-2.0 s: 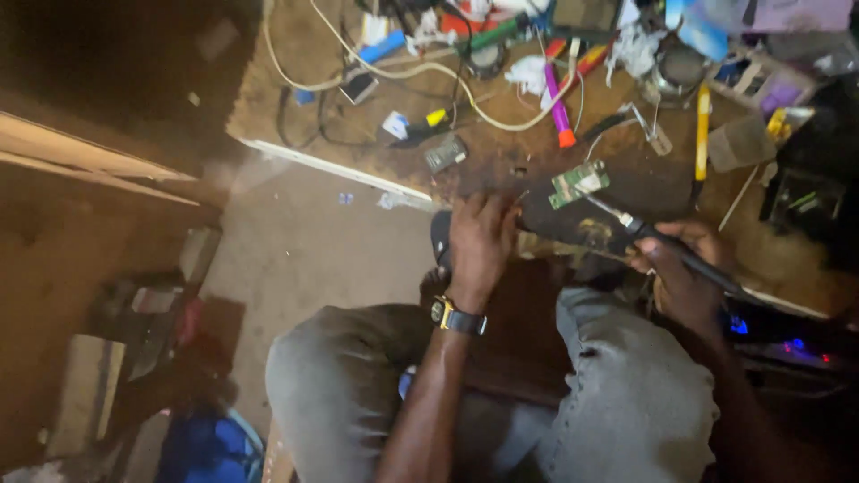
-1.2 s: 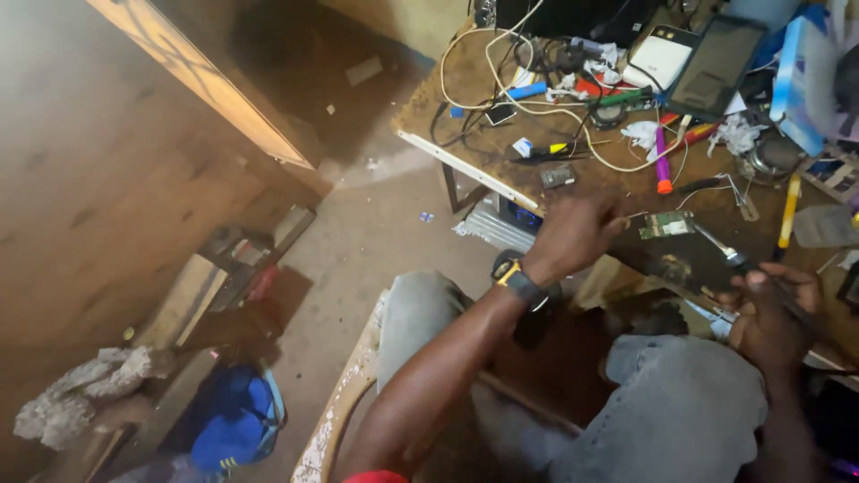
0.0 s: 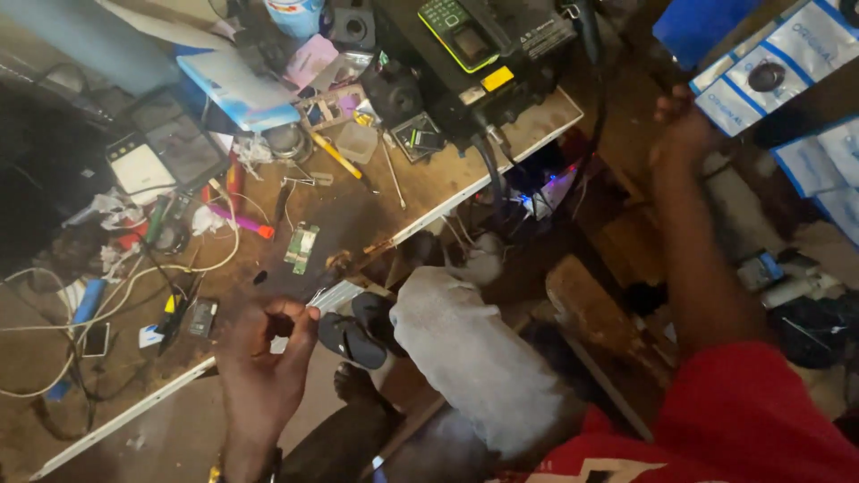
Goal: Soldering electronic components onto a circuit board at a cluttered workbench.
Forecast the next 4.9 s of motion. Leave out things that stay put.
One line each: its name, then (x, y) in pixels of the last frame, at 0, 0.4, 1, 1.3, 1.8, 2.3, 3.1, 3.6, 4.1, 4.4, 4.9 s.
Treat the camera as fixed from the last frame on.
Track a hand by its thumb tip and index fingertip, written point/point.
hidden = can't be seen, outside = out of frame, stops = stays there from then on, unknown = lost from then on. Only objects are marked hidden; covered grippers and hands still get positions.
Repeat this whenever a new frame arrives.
short piece of silver solder wire: (317, 298) (302, 293) (293, 293) (285, 297) (237, 303) (251, 300) stops
left hand: (307, 309)/(305, 317) (296, 303)/(290, 309) (284, 312)/(282, 322) (277, 309)/(267, 311) (239, 313)/(234, 320) (251, 306)/(259, 307) (251, 313)/(255, 310) (253, 315)/(256, 313) (241, 315)/(244, 315) (245, 315)/(247, 315) (252, 312)/(251, 311)
right hand: (700, 93)/(693, 85) (692, 34)/(681, 33) (581, 130)/(583, 125) (347, 271)/(330, 252) (246, 298)/(239, 288) (251, 295)/(241, 289) (250, 295)/(241, 288) (255, 289)/(261, 291) (269, 291)/(262, 280) (267, 291)/(257, 281) (254, 294)/(250, 283)

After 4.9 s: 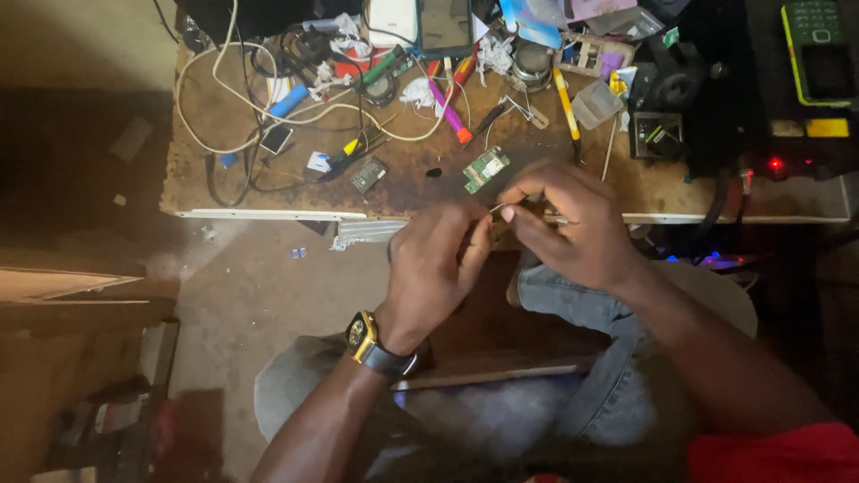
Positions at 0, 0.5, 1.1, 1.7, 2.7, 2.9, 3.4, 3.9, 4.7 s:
short piece of silver solder wire: (494, 209) (497, 213) (502, 217) (495, 215) (507, 226) (512, 229) (504, 229) (503, 221) (506, 239)
left hand: (488, 220)/(485, 218) (491, 225)/(487, 233) (495, 229)/(487, 238) (480, 220)/(481, 223) (496, 234)/(497, 241) (502, 236)/(503, 242) (494, 231)/(495, 240) (491, 228)/(491, 238) (492, 239)/(495, 247)
right hand: (501, 205)/(503, 193) (508, 209)/(512, 202) (510, 218)/(512, 206) (532, 205)/(522, 199) (515, 212)/(507, 216) (518, 213)/(511, 219) (514, 216)/(507, 218) (521, 206)/(506, 211) (520, 222)/(509, 236)

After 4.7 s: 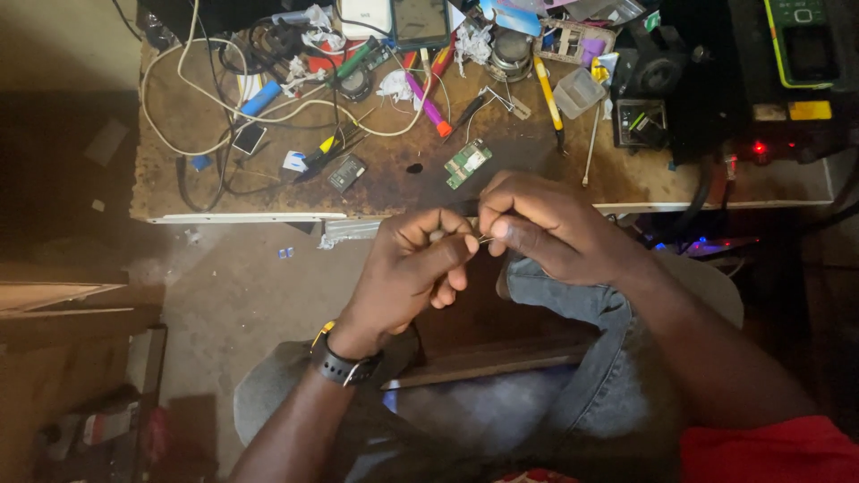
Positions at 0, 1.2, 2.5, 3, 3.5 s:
short piece of silver solder wire: (483, 240) (476, 220) (470, 210) (452, 183) (452, 185)
left hand: (469, 240)/(473, 248) (468, 226)/(470, 231) (458, 220)/(462, 221) (444, 198)/(454, 198) (442, 199)/(450, 197)
right hand: (496, 223)/(486, 237) (485, 205)/(476, 212) (485, 212)/(479, 188) (784, 337)/(696, 342) outside

